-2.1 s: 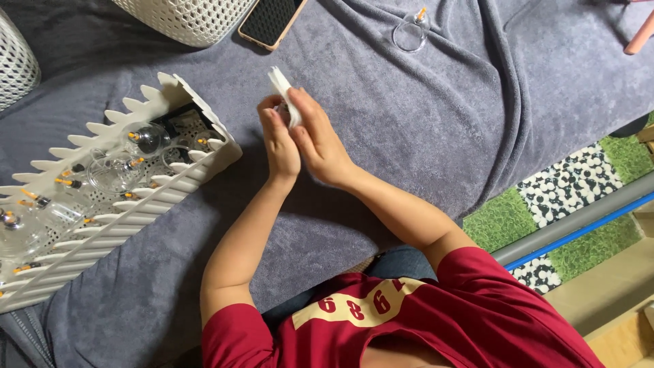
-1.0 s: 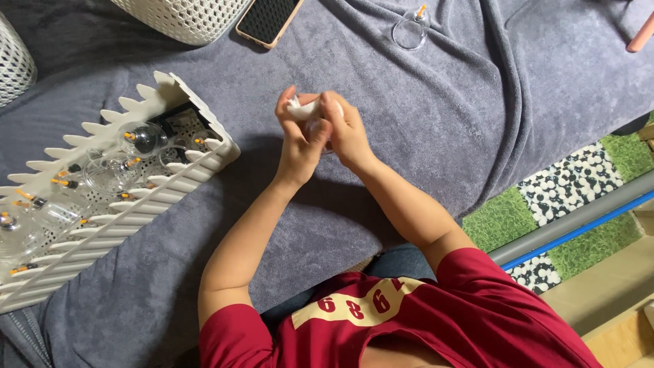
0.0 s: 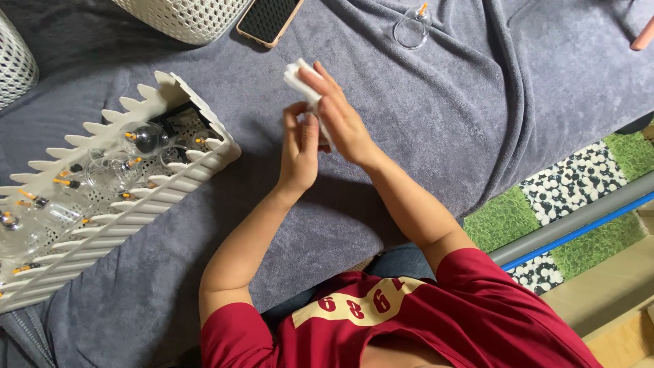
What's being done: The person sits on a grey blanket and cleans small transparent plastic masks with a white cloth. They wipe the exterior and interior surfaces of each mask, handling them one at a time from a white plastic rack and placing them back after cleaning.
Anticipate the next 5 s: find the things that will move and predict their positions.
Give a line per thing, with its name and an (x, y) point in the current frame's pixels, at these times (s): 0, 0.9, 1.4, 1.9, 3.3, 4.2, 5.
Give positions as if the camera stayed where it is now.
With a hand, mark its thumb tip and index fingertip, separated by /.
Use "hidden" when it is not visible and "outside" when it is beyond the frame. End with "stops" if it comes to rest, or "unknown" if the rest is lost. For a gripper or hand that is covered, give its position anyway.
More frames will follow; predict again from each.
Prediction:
clear plastic cupping cup with orange tip: (315, 121) (317, 126) (288, 133) (309, 128) (313, 126) hidden (306, 145)
white cloth: (305, 87) (328, 91) (295, 107) (311, 118) (332, 100) (305, 113) (344, 141)
left hand: (312, 119)/(312, 110) (310, 102)/(332, 113) (279, 93)/(318, 109) (289, 107)/(304, 139) (327, 122)/(303, 96) (302, 114)/(299, 107) (319, 138)/(317, 107)
right hand: (322, 102)/(302, 73) (348, 77)/(348, 111) (311, 124)/(290, 100) (316, 124)/(297, 89) (322, 96)/(310, 124) (311, 120)/(309, 119) (330, 100)/(313, 133)

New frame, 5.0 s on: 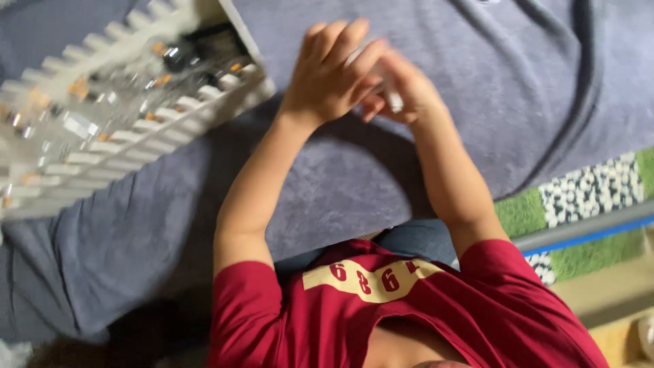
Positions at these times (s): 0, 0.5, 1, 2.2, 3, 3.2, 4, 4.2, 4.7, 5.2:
clear plastic cupping cup with orange tip: (376, 82) (446, 9) (517, 20) stops
white cloth: (392, 96) (479, 21) (538, 29) (426, 38) (406, 40) (375, 53) (366, 61) (382, 50) (357, 54) (360, 63)
clear plastic cupping cup with orange tip: (174, 55) hidden hidden (382, 64) (369, 59) (366, 60) (364, 48) (364, 50) (360, 51) (362, 64)
right hand: (388, 45)/(359, 82) (470, 3)/outside (545, 11)/(549, 13) (446, 21)/(447, 21) (426, 19)/(429, 26) (387, 42)/(390, 42) (367, 65)/(379, 54) (388, 46)/(391, 43) (347, 85)/(352, 71) (356, 106)/(362, 96)

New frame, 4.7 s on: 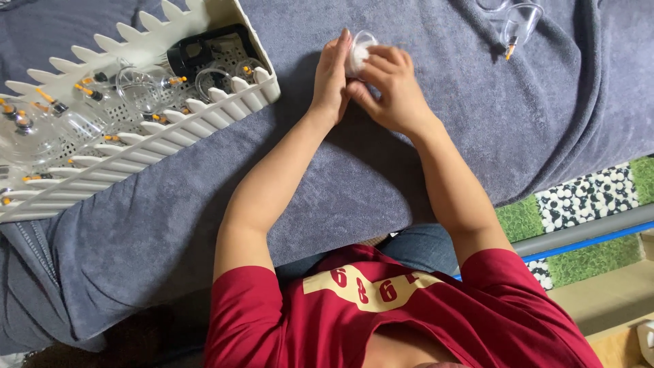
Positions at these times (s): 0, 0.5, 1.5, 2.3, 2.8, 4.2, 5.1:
white cloth: (358, 57) (360, 67) (353, 58) (371, 46) (382, 54) (369, 55) (376, 57)
clear plastic cupping cup with orange tip: (360, 54) (361, 68) (352, 61) (366, 50) (381, 56) (367, 54) (374, 58)
left hand: (344, 34)/(351, 44) (344, 44)/(350, 43) (347, 47)/(335, 23) (382, 61)/(362, 41) (390, 77)/(370, 33) (390, 65)/(366, 35) (383, 82)/(377, 31)
right hand: (347, 87)/(352, 74) (356, 109)/(361, 100) (354, 118)/(335, 78) (365, 89)/(362, 59) (378, 93)/(375, 64) (362, 112)/(352, 78) (379, 125)/(361, 71)

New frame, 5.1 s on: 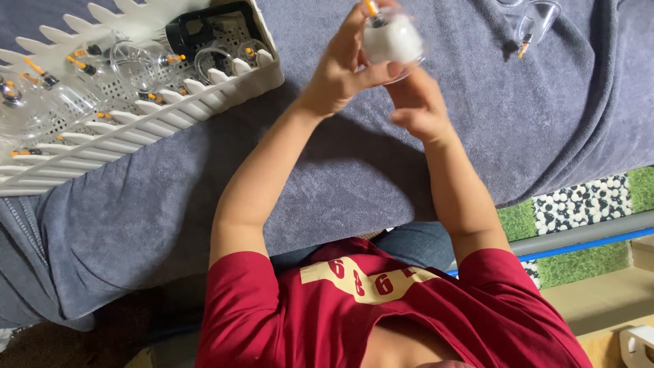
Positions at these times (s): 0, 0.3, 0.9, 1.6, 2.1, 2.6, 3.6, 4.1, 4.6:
white cloth: (392, 43) (381, 58) (374, 61) (371, 41) (422, 19) (376, 44) (376, 46) (371, 43) (382, 51)
clear plastic cupping cup with orange tip: (391, 44) (380, 54) (373, 63) (370, 40) (422, 25) (378, 48) (378, 48) (374, 45) (385, 55)
left hand: (399, 70)/(397, 14) (409, 73)/(392, 29) (379, 97)/(399, 46) (401, 57)/(378, 28) (381, 39)/(381, 15) (400, 59)/(390, 31) (401, 61)/(383, 31) (397, 53)/(378, 24) (402, 72)/(395, 30)
right hand: (390, 116)/(375, 57) (364, 121)/(357, 85) (413, 106)/(370, 58) (360, 118)/(354, 63) (408, 72)/(413, 29) (376, 125)/(362, 69) (375, 131)/(363, 61) (353, 112)/(356, 65) (402, 123)/(372, 54)

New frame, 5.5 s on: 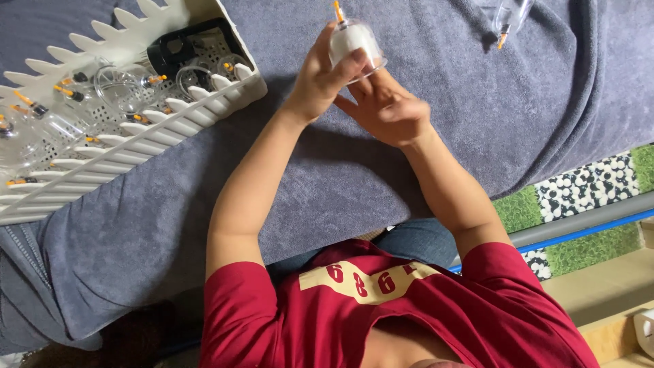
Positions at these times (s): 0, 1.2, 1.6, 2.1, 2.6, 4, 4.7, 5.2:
white cloth: (354, 45) (367, 48) (363, 62) (391, 65) (355, 106) (365, 81) (377, 72) (372, 63)
clear plastic cupping cup with orange tip: (355, 50) (364, 52) (363, 59) (387, 67) (355, 98) (361, 80) (367, 71) (368, 65)
left hand: (364, 56)/(365, 33) (377, 66)/(369, 24) (389, 69)/(353, 27) (388, 91)/(378, 42) (359, 55)/(340, 89) (354, 63)/(346, 59) (367, 58)/(353, 64) (366, 81)/(373, 40)
right hand: (381, 117)/(347, 49) (361, 103)/(359, 48) (349, 114)/(343, 80) (376, 100)/(380, 66) (342, 116)/(345, 109) (358, 111)/(350, 99) (367, 101)/(363, 94) (367, 95)/(369, 70)

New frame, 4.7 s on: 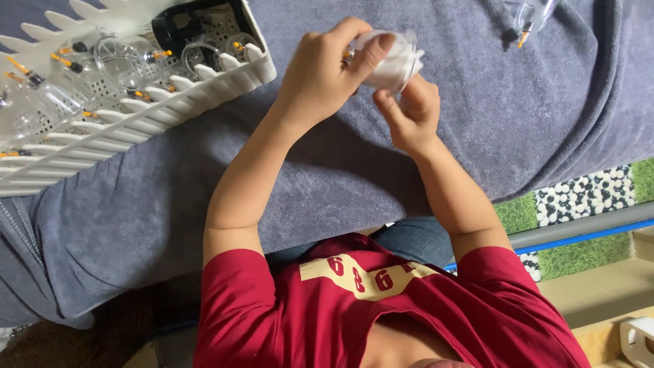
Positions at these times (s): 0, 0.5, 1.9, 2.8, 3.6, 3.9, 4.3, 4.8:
white cloth: (394, 61) (390, 51) (399, 47) (395, 56) (389, 59) (388, 53) (382, 53) (394, 51)
left hand: (389, 45)/(371, 51) (382, 70)/(394, 26) (387, 85)/(377, 6) (383, 77)/(378, 14) (380, 67)/(371, 27) (381, 78)/(380, 27) (369, 74)/(386, 37) (380, 81)/(386, 23)
right hand: (382, 91)/(377, 84) (381, 85)/(386, 58) (384, 80)/(387, 58) (378, 85)/(381, 82) (374, 86)/(377, 82) (373, 90)/(375, 61) (392, 88)/(382, 41) (374, 104)/(383, 49)

